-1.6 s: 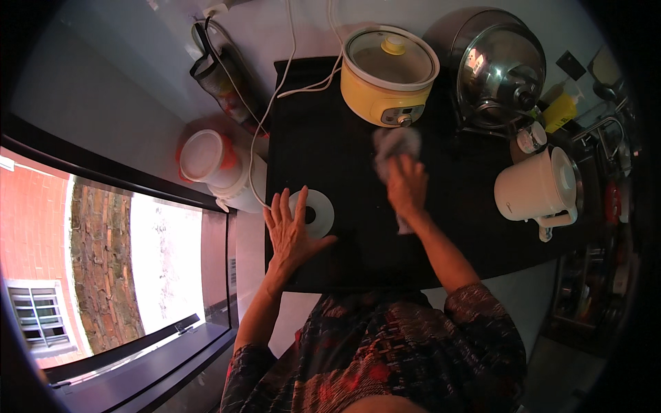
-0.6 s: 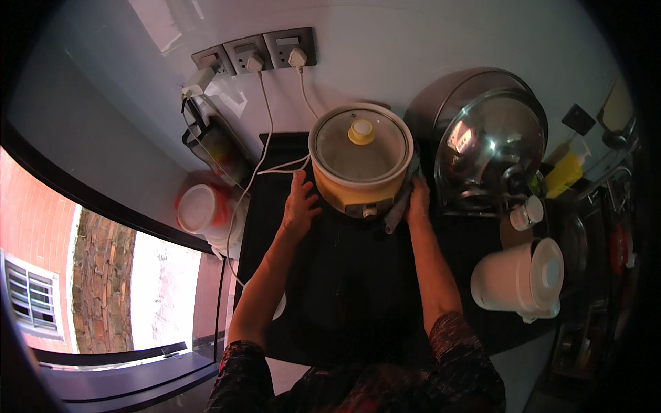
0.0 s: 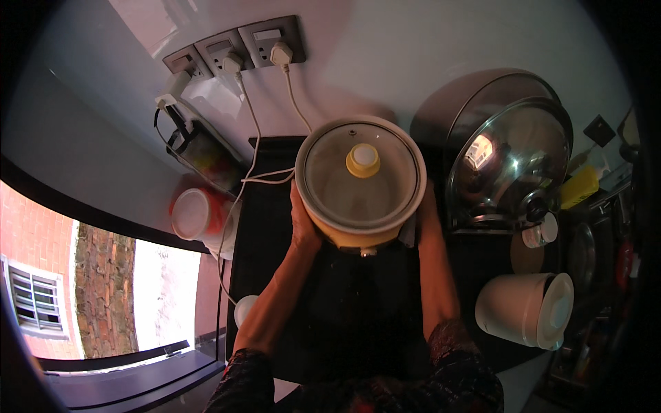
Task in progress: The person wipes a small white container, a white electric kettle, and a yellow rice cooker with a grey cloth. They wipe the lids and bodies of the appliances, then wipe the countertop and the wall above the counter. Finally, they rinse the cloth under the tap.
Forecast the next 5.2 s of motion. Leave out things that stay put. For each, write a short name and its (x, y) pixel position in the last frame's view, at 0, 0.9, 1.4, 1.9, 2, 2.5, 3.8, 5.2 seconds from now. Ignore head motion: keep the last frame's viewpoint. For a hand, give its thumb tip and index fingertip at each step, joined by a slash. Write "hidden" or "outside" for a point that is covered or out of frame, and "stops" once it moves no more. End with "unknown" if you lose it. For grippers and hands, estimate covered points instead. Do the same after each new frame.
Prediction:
grey cloth: (409, 233) (421, 277) (413, 263) (397, 176) (359, 176) (372, 164) (351, 24) (379, 91)
yellow rice cooker: (360, 188) (356, 325) (353, 337) stops
glass lid with yellow knob: (362, 171) (356, 336) (353, 351) stops
left hand: (294, 184)/(313, 171) (327, 330)/(318, 305) (288, 330)/(280, 304) (330, 333)/(313, 284) (331, 335)/(312, 288) (323, 348)/(296, 303) (327, 350)/(301, 305) (318, 345)/(297, 301)
right hand: (412, 171)/(407, 166) (405, 320)/(415, 300) (428, 287)/(424, 265) (377, 188)/(391, 169) (349, 197)/(354, 173) (371, 176)/(378, 158) (357, 60)/(346, 40) (388, 108)/(384, 93)

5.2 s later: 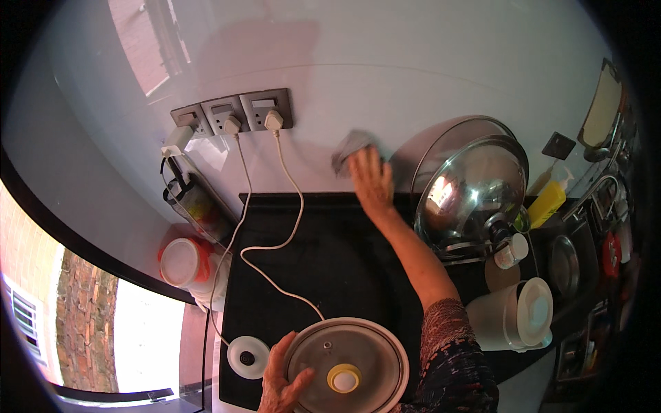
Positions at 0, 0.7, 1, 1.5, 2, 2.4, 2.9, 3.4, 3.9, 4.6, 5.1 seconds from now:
grey cloth: (355, 151) (306, 184) (302, 202) (358, 240) (420, 342) (345, 369) (345, 359) outside (269, 380) (311, 386) (221, 405)
glass lid with yellow knob: (344, 374) (344, 374) (344, 374) (344, 374) (344, 374) (344, 374) (341, 374) (301, 410) (270, 407) (261, 406) (261, 392)
left hand: (315, 370)/(292, 335) (319, 372)/(297, 336) (316, 372)/(295, 337) (313, 368)/(292, 333) (299, 353)/(286, 327) (284, 346)/(295, 328) (270, 349)/(273, 328) (252, 387)/(285, 373) (219, 400)/(246, 387) (199, 398)/(224, 385) (215, 397)/(229, 379)
right hand: (363, 165)/(360, 152) (316, 195)/(307, 188) (310, 217)/(301, 209) (352, 262)/(352, 245) (410, 335)/(404, 319) (355, 389)/(356, 364) (352, 372)/(345, 355) outside (288, 397)/(267, 392) (296, 393)/(303, 384) outside

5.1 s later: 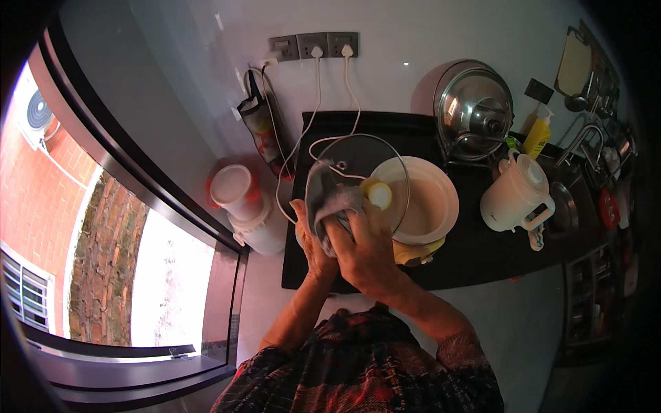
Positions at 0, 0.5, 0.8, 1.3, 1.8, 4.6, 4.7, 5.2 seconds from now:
grey cloth: (330, 204) (322, 130) (318, 227) (353, 180) (357, 202) (359, 211) (318, 219) (452, 257)
glass lid with yellow knob: (364, 188) (358, 193) (332, 190) (347, 201) (354, 211) (277, 215) (293, 211) (312, 190)
left hand: (322, 203)/(328, 198) (318, 205)/(328, 196) (279, 201)/(300, 186) (285, 206)/(325, 198) (297, 213)/(329, 208) (274, 208)/(273, 202) (296, 205)/(277, 192) (302, 175)/(301, 171)
right hand: (332, 241)/(326, 215) (321, 169)/(330, 140) (332, 253)/(329, 231) (358, 204)/(360, 175) (344, 172)/(350, 145) (346, 234)/(339, 222) (315, 245)/(315, 213) (459, 261)/(460, 235)

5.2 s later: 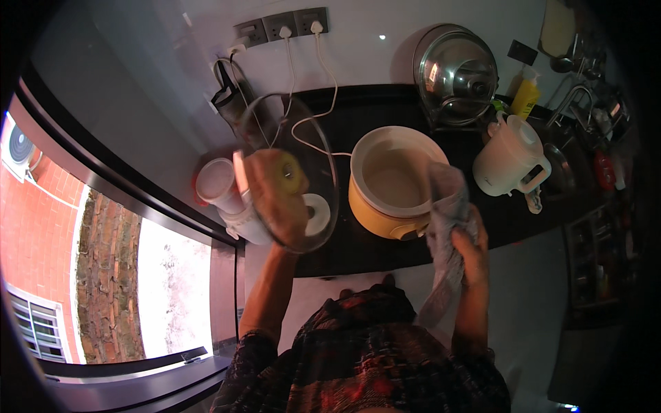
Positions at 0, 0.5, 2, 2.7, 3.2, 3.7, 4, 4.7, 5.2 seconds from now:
grey cloth: (447, 227) (442, 259) (430, 142) (348, 147) (437, 175) (376, 136) (343, 171) (435, 172) (390, 207)
glass lid with yellow knob: (286, 173) (422, 163) (398, 167) stops
left hand: (273, 159)/(273, 155) (427, 154)/(421, 147) (428, 218)/(424, 169) (430, 213)/(425, 171) (427, 211)/(422, 167) (434, 211)/(427, 167) (433, 208)/(425, 166) (429, 216)/(418, 147) (394, 246)/(374, 192)
right hand: (455, 231)/(453, 204) (452, 260)/(449, 245) (435, 157)/(436, 138) (370, 147)/(352, 141) (443, 193)/(441, 169) (400, 141)/(380, 128) (360, 167)/(344, 163) (433, 186)/(443, 180) (407, 228)/(405, 190)

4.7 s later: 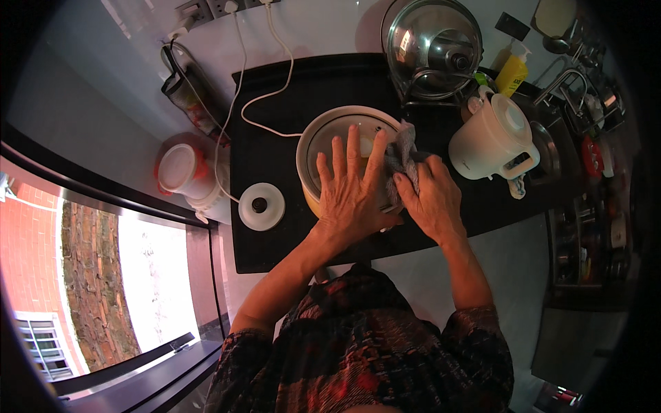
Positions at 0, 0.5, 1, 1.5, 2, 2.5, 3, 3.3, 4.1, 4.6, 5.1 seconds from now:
grey cloth: (402, 161) (339, 214) (332, 169) (328, 98) (307, 191) (326, 125) (304, 192) (331, 202) (308, 179) (317, 137) (310, 179)
left hand: (393, 211)/(380, 135) (343, 262)/(322, 194) (326, 191)/(321, 164) (326, 110)/(326, 99) (324, 212)/(312, 183) (321, 136)/(316, 116) (340, 219)/(310, 186) (364, 228)/(329, 205) (317, 196)/(302, 170) (323, 112)/(339, 114) (308, 171)/(318, 160)
right hand: (399, 179)/(412, 170) (358, 242)/(359, 191) (354, 199)/(349, 169) (355, 199)/(346, 166) (363, 197)/(349, 163) (368, 196)/(353, 160) (365, 187)/(350, 155) (360, 184)/(346, 155) (361, 184)/(344, 156) (365, 195)/(349, 160) (362, 195)/(348, 157)

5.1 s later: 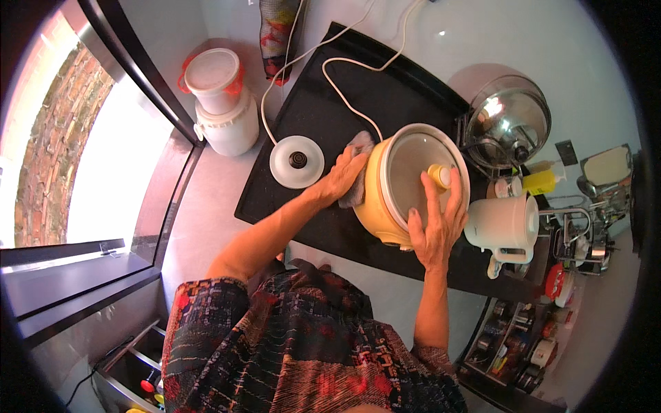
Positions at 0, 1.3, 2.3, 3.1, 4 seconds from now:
grey cloth: (357, 165) (425, 232) (414, 217) hidden (425, 211)
left hand: (363, 158)/(372, 153) (397, 226)/(398, 191) (404, 211)/(420, 155) (409, 230)/(409, 160) (404, 219)/(411, 151)
right hand: (413, 213)/(425, 176) (440, 229)/(455, 223) (414, 223)/(423, 211) (402, 135)/(380, 117) (422, 219)/(420, 214)

